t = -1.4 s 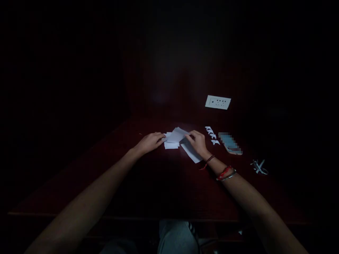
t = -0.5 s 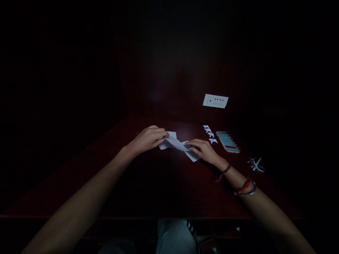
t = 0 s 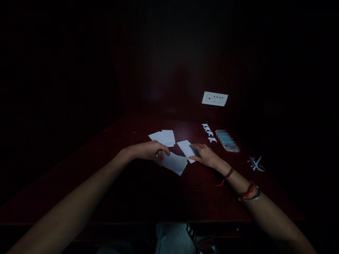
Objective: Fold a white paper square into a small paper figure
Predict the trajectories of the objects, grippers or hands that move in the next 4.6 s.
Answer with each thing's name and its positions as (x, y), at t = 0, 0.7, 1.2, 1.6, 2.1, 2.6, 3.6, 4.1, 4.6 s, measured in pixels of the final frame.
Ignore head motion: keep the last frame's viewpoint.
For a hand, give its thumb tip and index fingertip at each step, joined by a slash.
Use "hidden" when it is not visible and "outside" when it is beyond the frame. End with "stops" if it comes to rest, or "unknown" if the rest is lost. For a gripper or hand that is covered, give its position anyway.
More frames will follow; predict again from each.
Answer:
white paper sheet: (187, 150) (191, 140) (190, 144) (192, 146) (198, 166) (196, 168) (194, 165) (195, 167) (198, 159)
small bunch of white paper sheets: (174, 164) (180, 160) (179, 155) (178, 159) (178, 148) (174, 147) (174, 147) (174, 147) (172, 151)
left hand: (162, 163)/(171, 157) (176, 164)/(182, 153) (177, 158)/(178, 145) (170, 165)/(181, 150) (175, 155)/(179, 147) (183, 163)/(186, 156) (186, 167)/(188, 159) (185, 156)/(187, 147) (185, 159)/(186, 147)
right hand: (191, 158)/(190, 145) (196, 148)/(197, 130) (195, 148)/(199, 150) (197, 149)/(199, 151) (206, 166)/(206, 165) (202, 166)/(199, 163) (198, 158)/(196, 159) (195, 164)/(192, 160) (197, 155)/(198, 156)

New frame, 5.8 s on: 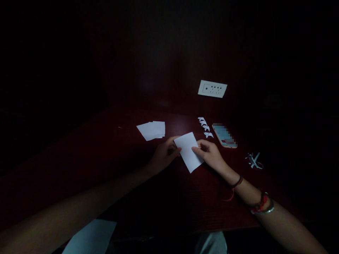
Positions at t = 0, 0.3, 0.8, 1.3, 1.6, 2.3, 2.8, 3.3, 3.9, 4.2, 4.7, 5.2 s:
white paper sheet: (189, 152) (191, 156) (191, 157) (193, 163) (194, 164) (191, 166) (191, 167) (191, 167) (193, 167) (193, 168) (194, 165) (194, 168)
left hand: (182, 149)/(182, 139) (183, 151)/(185, 141) (182, 149)/(180, 153) (179, 154)/(180, 140) (182, 162)/(184, 157) (178, 162)/(182, 157) (177, 160)/(180, 156) (176, 160)/(181, 154) (176, 160)/(182, 155) (176, 161)/(181, 155) (177, 156)/(180, 156) (176, 153)/(177, 155)
right hand: (193, 148)/(193, 148) (195, 147)/(194, 136) (196, 145)/(196, 144) (194, 152)/(195, 148) (195, 151)/(191, 152) (190, 160)/(183, 156) (189, 162)/(183, 160) (190, 162)/(183, 160) (190, 161)/(182, 157) (191, 165)/(183, 157) (193, 155)/(191, 151) (188, 155)/(185, 157)

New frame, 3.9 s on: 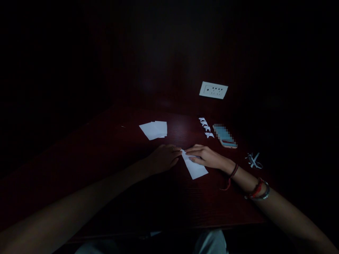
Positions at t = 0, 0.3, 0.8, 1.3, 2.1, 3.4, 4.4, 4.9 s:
white paper sheet: (195, 165) (195, 166) (196, 163) (196, 167) (194, 158) (188, 158) (185, 163) (186, 164)
left hand: (179, 159)/(184, 154) (179, 159)/(183, 154) (179, 155)/(182, 155) (179, 151)/(179, 154) (176, 148)/(176, 150) (183, 164)/(188, 158) (180, 163)/(186, 159) (176, 165)/(187, 160)
right hand: (192, 160)/(184, 155) (193, 163)/(185, 156) (195, 153)/(193, 150) (189, 154)/(187, 155) (202, 144)/(201, 145) (193, 154)/(192, 144) (195, 161)/(191, 161) (195, 162)/(191, 163)

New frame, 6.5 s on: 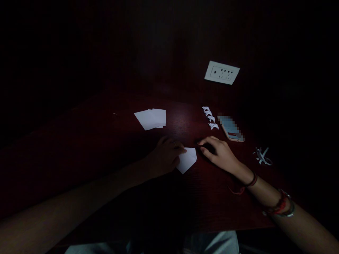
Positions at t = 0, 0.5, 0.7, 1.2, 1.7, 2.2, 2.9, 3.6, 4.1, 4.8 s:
white paper sheet: (186, 159) (185, 164) (189, 164) (184, 158) (198, 162) (198, 150) (193, 152) stops
left hand: (177, 157)/(187, 153) (184, 150)/(184, 152) (187, 149)/(188, 150) (181, 145)/(181, 148) (186, 153)/(193, 147) (188, 162)/(193, 157) (183, 161)/(189, 155) stops
right hand: (202, 150)/(198, 147) (195, 152)/(196, 152) (195, 150)/(192, 150) (214, 143)/(212, 144) (199, 150)/(196, 149) (204, 151)/(202, 137) (205, 158)/(196, 159) (206, 159)/(198, 157) (212, 156)/(210, 157) (199, 156)/(191, 151)

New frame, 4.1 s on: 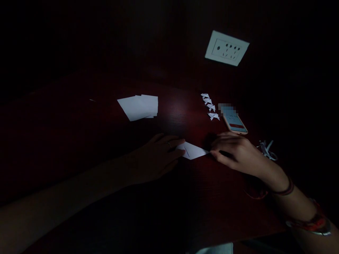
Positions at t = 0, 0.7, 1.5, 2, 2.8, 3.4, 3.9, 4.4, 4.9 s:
white paper sheet: (191, 150) (188, 151) (191, 152) (194, 155) (202, 159) (200, 162) (200, 163) (202, 162) (205, 163)
left hand: (176, 162)/(185, 154) (177, 161)/(184, 153) (178, 161)/(185, 154) (184, 168)/(193, 159) (194, 182)/(200, 168) (188, 181)/(196, 169) (186, 180)/(197, 168) (192, 182)/(199, 168) (197, 182)/(205, 163)
right hand: (213, 154)/(210, 155) (197, 155)/(187, 148) (212, 160)/(211, 159) (209, 154)/(206, 153) (204, 146)/(203, 145) (204, 155)/(195, 152) (206, 156)/(195, 156) (210, 155)/(203, 150) (210, 153)/(204, 152)

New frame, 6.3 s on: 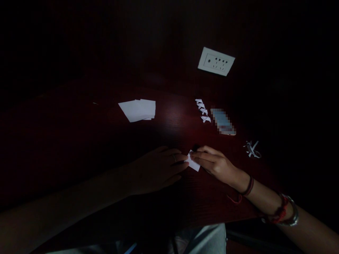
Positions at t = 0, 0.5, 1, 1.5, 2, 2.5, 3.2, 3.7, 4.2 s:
white paper sheet: (193, 162) (193, 163) (194, 163) (193, 165) (195, 164) (191, 159) (188, 156) (183, 138) (189, 142)
left hand: (181, 177)/(190, 169) (182, 174)/(191, 165) (184, 173)/(191, 165) (184, 170)/(190, 165) (190, 161)/(194, 163) (187, 157)/(191, 150) (189, 145)/(189, 147) (175, 127)/(178, 131) (187, 134)/(187, 137)
right hand: (197, 164)/(189, 162) (203, 166)/(192, 161) (207, 169)/(198, 165) (201, 164)/(194, 158) (204, 165)/(200, 158) (198, 158)/(195, 153) (192, 148)/(192, 150) (198, 141)/(202, 143) (194, 139)/(194, 141)

